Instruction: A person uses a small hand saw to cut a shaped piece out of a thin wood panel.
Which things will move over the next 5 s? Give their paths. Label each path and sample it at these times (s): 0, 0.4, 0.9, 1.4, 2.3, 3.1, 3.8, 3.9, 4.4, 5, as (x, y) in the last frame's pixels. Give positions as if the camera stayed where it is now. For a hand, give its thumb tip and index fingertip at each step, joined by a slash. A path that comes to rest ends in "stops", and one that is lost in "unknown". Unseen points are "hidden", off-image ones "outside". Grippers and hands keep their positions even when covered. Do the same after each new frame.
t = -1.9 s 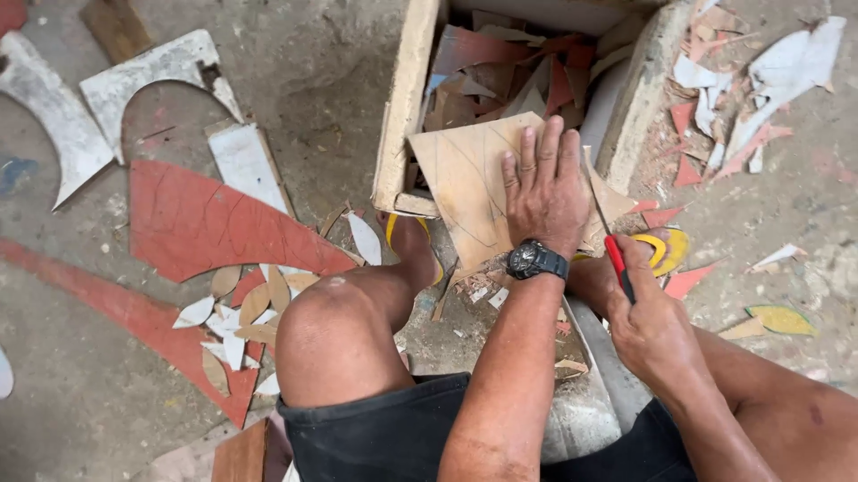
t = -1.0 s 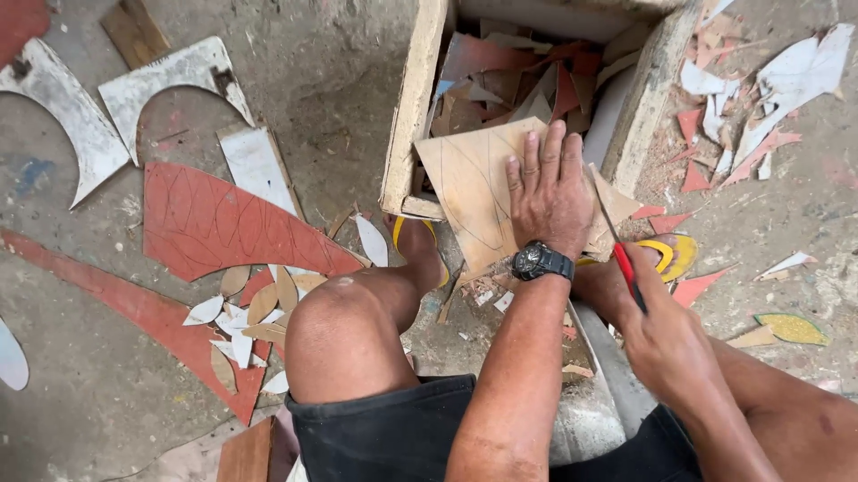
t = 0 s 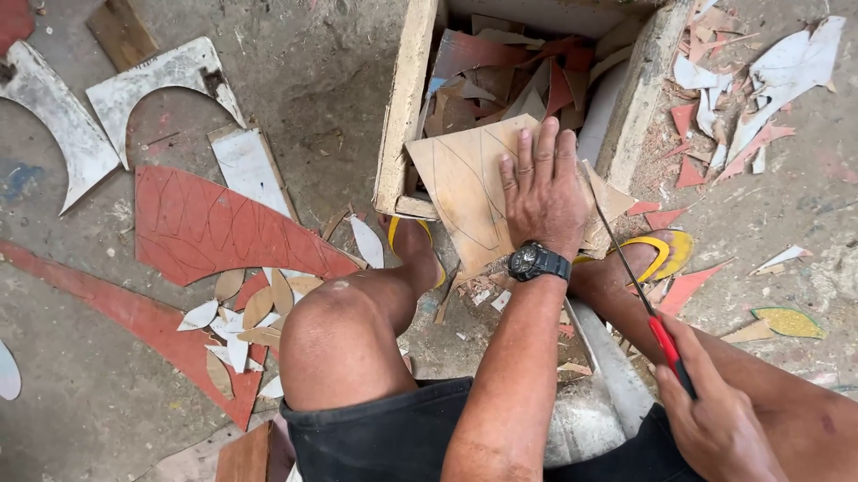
small hand saw with red and black handle: (635, 284) (611, 237) (602, 227) (618, 266) (601, 229) (605, 268) (603, 266) (603, 268) (605, 269) (591, 203)
thin tan wood panel with drawn leaf outlines: (492, 190) (492, 194) (492, 198) (490, 197) (490, 184) (494, 194) (494, 194) (494, 194) (494, 194) (515, 199)
small tan triangular wood offcut: hidden hidden hidden hidden (603, 200) hidden hidden hidden hidden (631, 213)
left hand: (568, 165)/(569, 131) (569, 166)/(568, 133) (565, 170)/(563, 132) (566, 172)/(564, 135) (590, 171)/(611, 155) (624, 202)/(624, 195) (639, 225)/(642, 229) (639, 221)/(639, 227) (755, 148)/(740, 140) (516, 177)/(492, 134)
right hand: (663, 372)/(668, 314) (625, 301)/(626, 253) (618, 297)/(622, 247) (635, 353)/(646, 299) (606, 290)/(615, 235) (604, 289)/(610, 237) (599, 288)/(605, 244) (600, 289)/(602, 250) (603, 290)/(608, 240) (610, 281)/(617, 230)

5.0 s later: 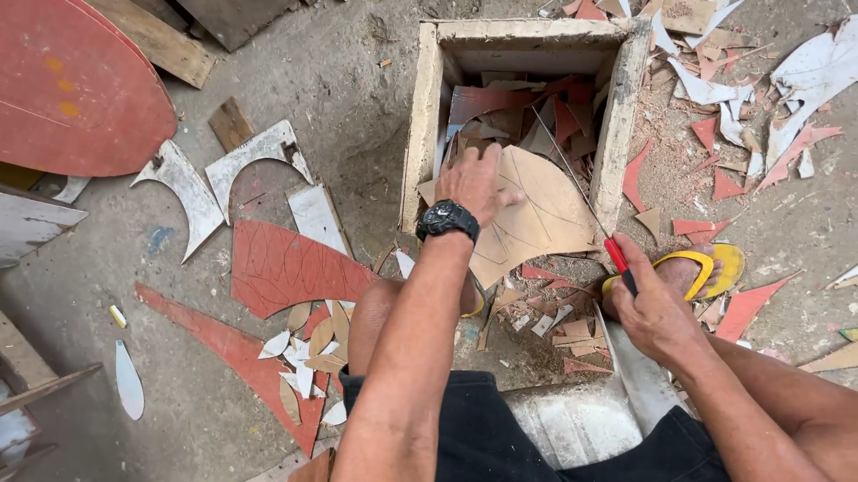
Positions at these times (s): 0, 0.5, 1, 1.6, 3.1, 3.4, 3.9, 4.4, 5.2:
small hand saw with red and black handle: (591, 212) (609, 188) (596, 194) (623, 207) (606, 212) (628, 252) (605, 210) stops
thin tan wood panel with drawn leaf outlines: (520, 214) (534, 247) (552, 254) (561, 267) (556, 263) stops
left hand: (521, 196)/(497, 163) (513, 214)/(468, 205) (545, 212)/(532, 190) (587, 199)/(567, 205) (592, 197)/(581, 203) (588, 191)/(579, 199) (592, 180)/(581, 203) stops
right hand: (618, 281)/(622, 234) (625, 264)/(637, 214) (615, 264)/(626, 220) (647, 292)/(660, 237) (630, 279)/(638, 234) (652, 336)/(661, 284) (617, 260)/(628, 220) (614, 255)/(619, 215) (615, 261)/(620, 221)

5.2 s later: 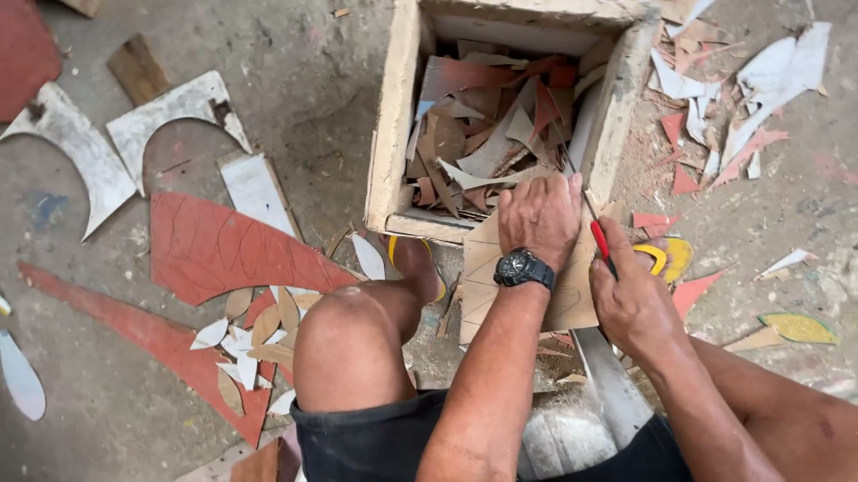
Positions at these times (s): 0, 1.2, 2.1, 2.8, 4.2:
small hand saw with red and black handle: (590, 208) (593, 220) (587, 198) (688, 206) (616, 244)
thin tan wood panel with drawn leaf outlines: (534, 265) (536, 264) (534, 264) (543, 265) (572, 258)
left hand: (581, 174)/(560, 200) (576, 173)/(558, 197) (577, 172)/(564, 196) (552, 200)/(530, 207) (568, 197)/(554, 197)
right hand: (599, 268)/(604, 223) (603, 273)/(604, 226) (599, 249)/(608, 207) (655, 307)/(698, 252) (620, 344)/(654, 285)

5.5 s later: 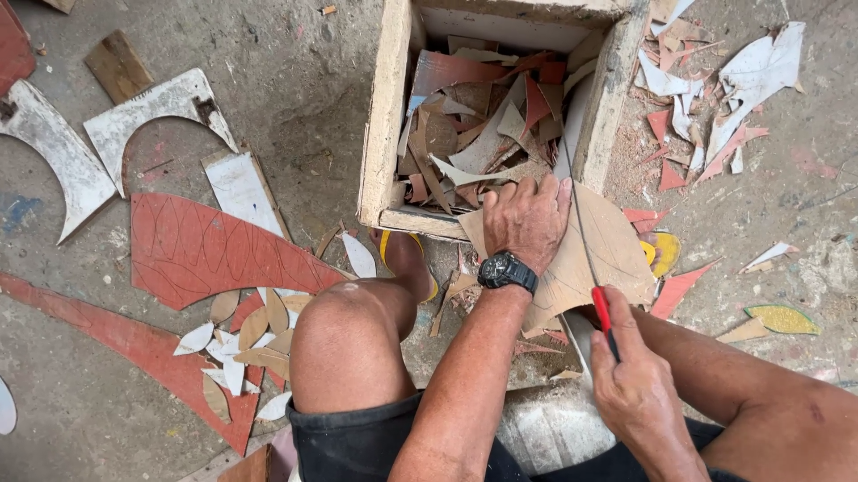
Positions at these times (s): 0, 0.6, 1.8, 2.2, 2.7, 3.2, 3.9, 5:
small hand saw with red and black handle: (589, 257) (588, 225) (595, 251) (584, 227) (577, 200) (586, 227) (563, 203) (576, 236)
left hand: (565, 182)/(548, 199) (564, 181)/(547, 195) (564, 183)/(546, 199) (563, 181)/(547, 203) (564, 173)/(544, 195) (564, 172)/(546, 194) (552, 179)/(534, 201) (548, 174)/(535, 200)
right hand: (597, 336)/(608, 284) (599, 309)/(614, 257) (605, 327)/(613, 279) (589, 299)/(598, 251) (583, 265)/(588, 216) (597, 300)/(606, 250) (575, 267)/(578, 215) (589, 320)/(596, 266)

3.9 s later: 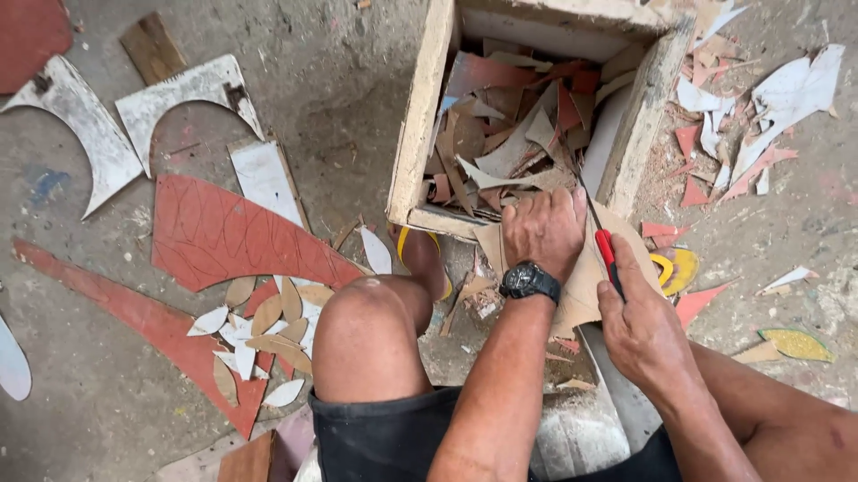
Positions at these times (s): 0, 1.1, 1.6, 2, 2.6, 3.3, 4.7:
small hand saw with red and black handle: (594, 217) (605, 251) (597, 226) (627, 301) (611, 270) (625, 302) (643, 338)
right hand: (602, 282)/(607, 230) (614, 335)/(623, 282) (605, 291)/(618, 241) (647, 409)/(665, 353) (622, 359)/(632, 304) (645, 403)/(637, 332) (657, 439)/(634, 386)

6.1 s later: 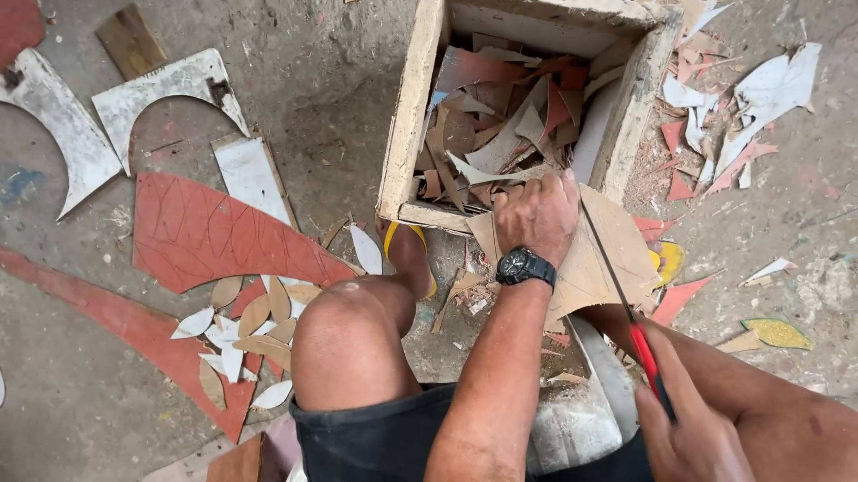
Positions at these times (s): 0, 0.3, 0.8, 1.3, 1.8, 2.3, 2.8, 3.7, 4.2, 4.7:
small hand saw with red and black handle: (619, 289) (596, 244) (618, 292) (609, 283) (598, 236) (616, 297) (603, 256) (628, 318) (602, 253) (592, 228)
right hand: (643, 391)/(640, 320) (612, 311)/(614, 266) (644, 393)/(657, 332) (623, 384)/(639, 323) (610, 302)/(616, 251) (637, 402)/(651, 343) (614, 337)/(624, 283) (638, 409)/(595, 334) (614, 335)/(624, 280) (602, 288)/(611, 240)

